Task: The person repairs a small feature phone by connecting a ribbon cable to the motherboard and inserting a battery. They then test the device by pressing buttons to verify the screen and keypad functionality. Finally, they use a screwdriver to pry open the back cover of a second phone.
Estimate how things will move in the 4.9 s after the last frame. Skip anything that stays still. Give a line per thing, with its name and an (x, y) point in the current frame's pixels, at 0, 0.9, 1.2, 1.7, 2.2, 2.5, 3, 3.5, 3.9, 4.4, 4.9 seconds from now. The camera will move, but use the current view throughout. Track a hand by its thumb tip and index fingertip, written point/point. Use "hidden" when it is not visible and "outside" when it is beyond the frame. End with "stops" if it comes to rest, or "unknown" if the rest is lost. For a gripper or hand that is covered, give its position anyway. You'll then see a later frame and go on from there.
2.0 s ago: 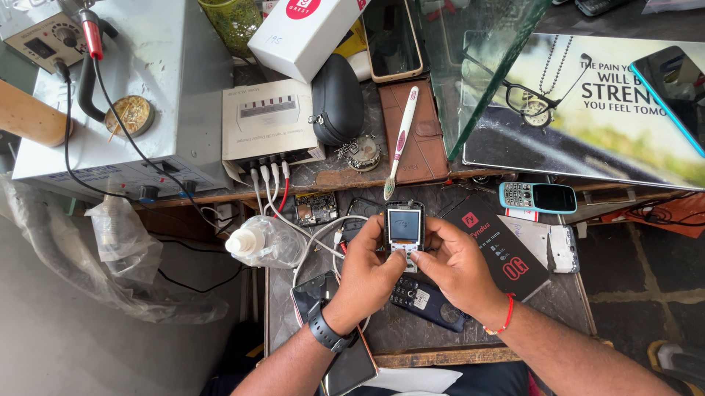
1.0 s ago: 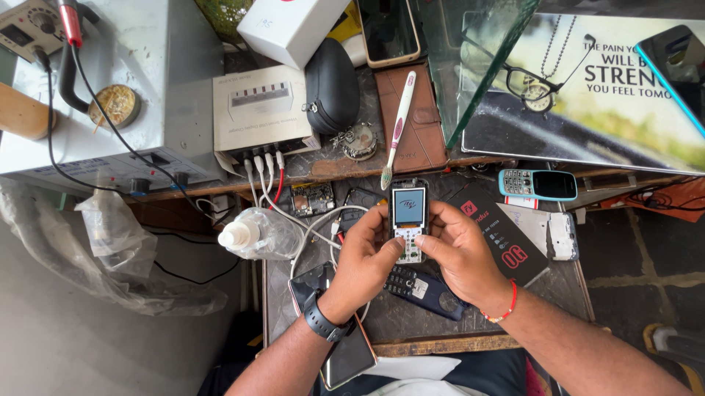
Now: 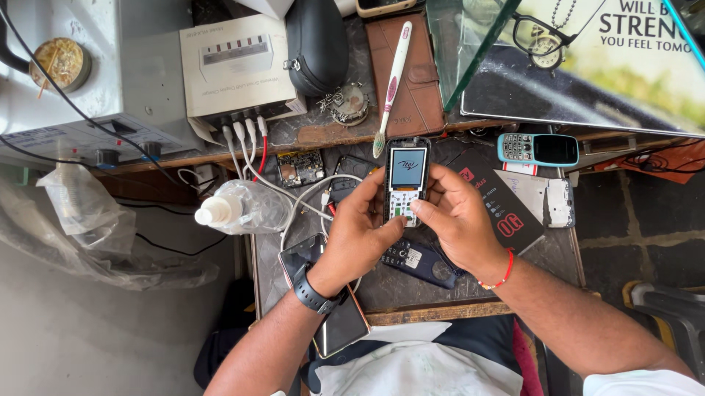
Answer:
right hand: (414, 205)/(410, 172) (412, 215)/(406, 171) (412, 216)/(407, 179) (412, 216)/(405, 185) (412, 217)/(405, 184) (412, 217)/(405, 180) (421, 215)/(404, 177) (416, 214)/(404, 189) stops

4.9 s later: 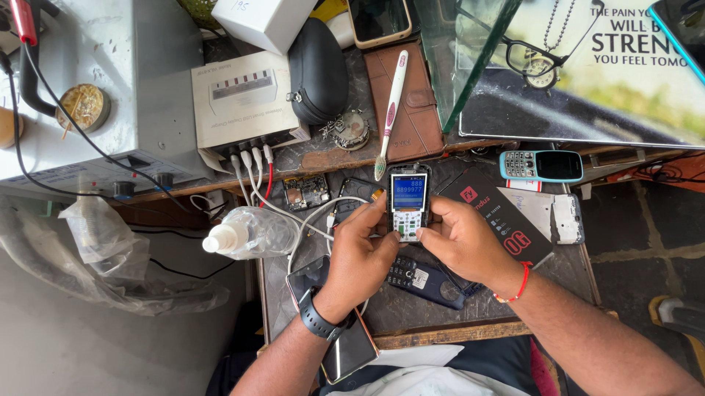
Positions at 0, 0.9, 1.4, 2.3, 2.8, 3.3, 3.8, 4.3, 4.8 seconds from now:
black feature phone with red battery: (408, 205) (406, 206) (408, 208) (410, 208) (413, 201) (480, 177) (469, 189) (448, 190) (440, 188)
black rubber keypad: (402, 272) (402, 272) (402, 272) (402, 272) (402, 272) (402, 272) (402, 272) (402, 273) (406, 254)
left hand: (396, 238)/(395, 190) (401, 235)/(398, 205) (401, 235)/(399, 206) (404, 236)/(401, 208) (412, 240)/(403, 198) (412, 283)/(419, 255) (401, 276)/(404, 261) (401, 269)/(410, 262) (405, 246)/(408, 236)
right hand: (415, 234)/(401, 213) (412, 237)/(401, 223) (413, 237)/(400, 225) (418, 229)/(402, 221) (423, 217)/(410, 190) (514, 156)/(476, 146) (471, 179)/(463, 165) (456, 182)/(446, 163) (455, 187)/(440, 162)

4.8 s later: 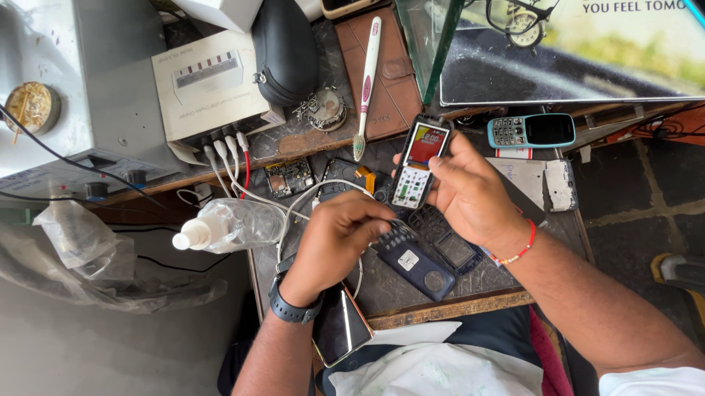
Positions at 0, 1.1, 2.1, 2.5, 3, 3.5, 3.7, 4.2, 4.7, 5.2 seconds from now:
black feature phone with red battery: (420, 163) (397, 176) (406, 180) (449, 133) (440, 138) (434, 141) (432, 141) (435, 141) (438, 140) (433, 148)
black rubber keypad: (391, 234) (388, 202) (399, 212) (426, 165) (420, 168) (416, 171) (415, 171) (418, 171) (417, 161) (413, 178)
dark blue phone front housing: (446, 242) (446, 242) (446, 242) (446, 242) (446, 242) (446, 242) (446, 242) (452, 255) (397, 196) (391, 184)
left hand: (387, 226)/(390, 216) (376, 199)/(368, 191) (386, 220)/(375, 188) (400, 232)/(407, 216) (406, 239)/(418, 230) (416, 243)/(427, 232) (416, 249)/(425, 241) (424, 258)/(434, 242) (369, 200)/(381, 200) (359, 194)/(373, 196)
right hand: (434, 160)/(419, 135) (400, 201)/(395, 147) (412, 213)/(399, 147) (442, 167)/(448, 101) (437, 170)/(441, 104) (432, 172)/(434, 108) (432, 173)/(431, 109) (431, 170)/(435, 110) (436, 164)/(436, 113) (426, 175)/(430, 119)

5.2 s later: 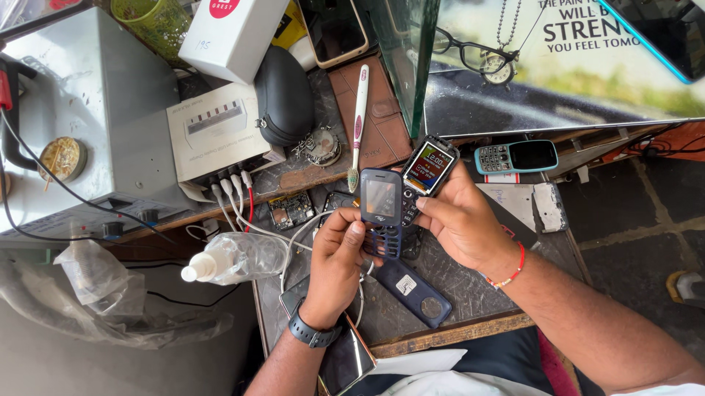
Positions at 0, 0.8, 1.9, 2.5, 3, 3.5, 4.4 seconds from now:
black feature phone with red battery: (424, 178) (420, 182) (391, 214) (398, 212) (397, 209) (404, 217) (405, 224)
black rubber keypad: (409, 206) (405, 209) (384, 239) (390, 235) (384, 230) hidden hidden
dark blue phone front housing: (381, 212) (375, 211) (390, 214) (398, 212) (397, 209) (404, 223) (406, 232)
left hand: (358, 222)/(372, 223) (353, 220)/(366, 219) (369, 227)/(363, 211) (382, 234)/(380, 220) (375, 231)/(377, 223) (375, 235)/(370, 215) (371, 245)/(367, 225)
right hand: (419, 203)/(420, 153) (415, 203)/(417, 157) (406, 210)/(388, 190) (421, 196)/(396, 187) (431, 190)/(410, 179) (412, 231)/(408, 200) (418, 241)/(425, 220)

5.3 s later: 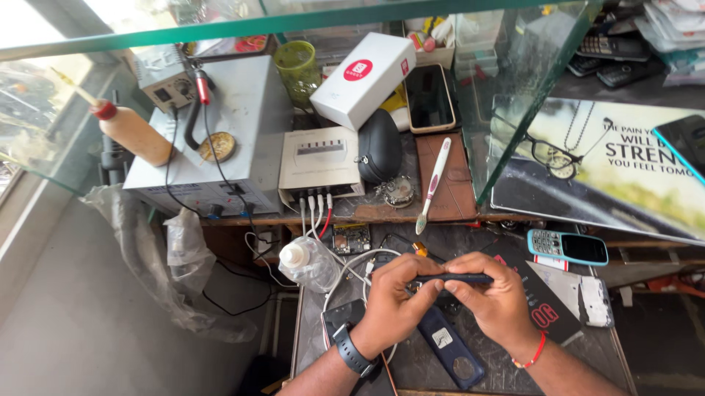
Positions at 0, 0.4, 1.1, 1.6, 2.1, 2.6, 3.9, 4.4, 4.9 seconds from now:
black feature phone with red battery: (449, 279) (453, 271) (460, 279) (461, 287) (468, 293) (467, 291) (502, 253) (505, 258) (506, 259)
dark blue phone front housing: (449, 282) (451, 280) (460, 274) (461, 284) (468, 292) (467, 290) hidden hidden hidden
small red screwdriver: hidden hidden hidden hidden hidden hidden (396, 320) (396, 320) (415, 310)
left hand: (438, 284)/(436, 275) (438, 299)/(444, 268) (431, 284)/(429, 258) (432, 289)/(433, 276) (437, 294)/(436, 283) (430, 291)/(430, 282) (417, 273)/(415, 270) (380, 315)/(392, 321) (401, 306)/(413, 303)
right hand: (449, 286)/(451, 273) (477, 252)/(472, 244) (470, 288)/(463, 272) (458, 297)/(457, 279) (457, 304)/(457, 283) (471, 311)/(466, 275) (501, 252)/(507, 230) (506, 252)/(508, 225) (505, 252)/(504, 230)

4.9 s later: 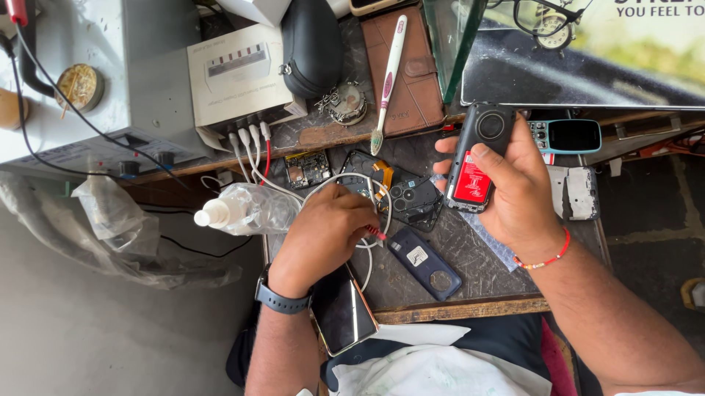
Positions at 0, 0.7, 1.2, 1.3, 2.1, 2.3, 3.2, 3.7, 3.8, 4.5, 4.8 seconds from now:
black feature phone with red battery: (480, 156) (477, 163) (475, 165) (475, 165) (462, 171) (461, 172) (413, 217) (409, 215) (408, 215) (412, 224) (416, 223)
small red screwdriver: (377, 233) (392, 216) (396, 208) (395, 208) (415, 247) (421, 248) (344, 208) (334, 200) (328, 193) (335, 197) (335, 195)
left hand: (363, 229)/(376, 224) (404, 234)/(410, 221) (400, 228)/(405, 188) (400, 229)/(401, 188) (410, 250)/(409, 248) (410, 248)/(407, 248) (375, 201)/(371, 199) (374, 202)/(366, 198) (373, 201)/(367, 194) (376, 201)/(373, 200) (362, 189)/(373, 193)
right hand: (479, 147)/(478, 118) (470, 154)/(466, 129) (458, 163)/(455, 153) (457, 164)/(454, 155) (454, 169)/(461, 109) (453, 170)/(458, 108) (404, 227)/(385, 190) (401, 225)/(386, 186) (401, 225)/(386, 186) (403, 230)/(386, 194) (406, 226)/(387, 187)

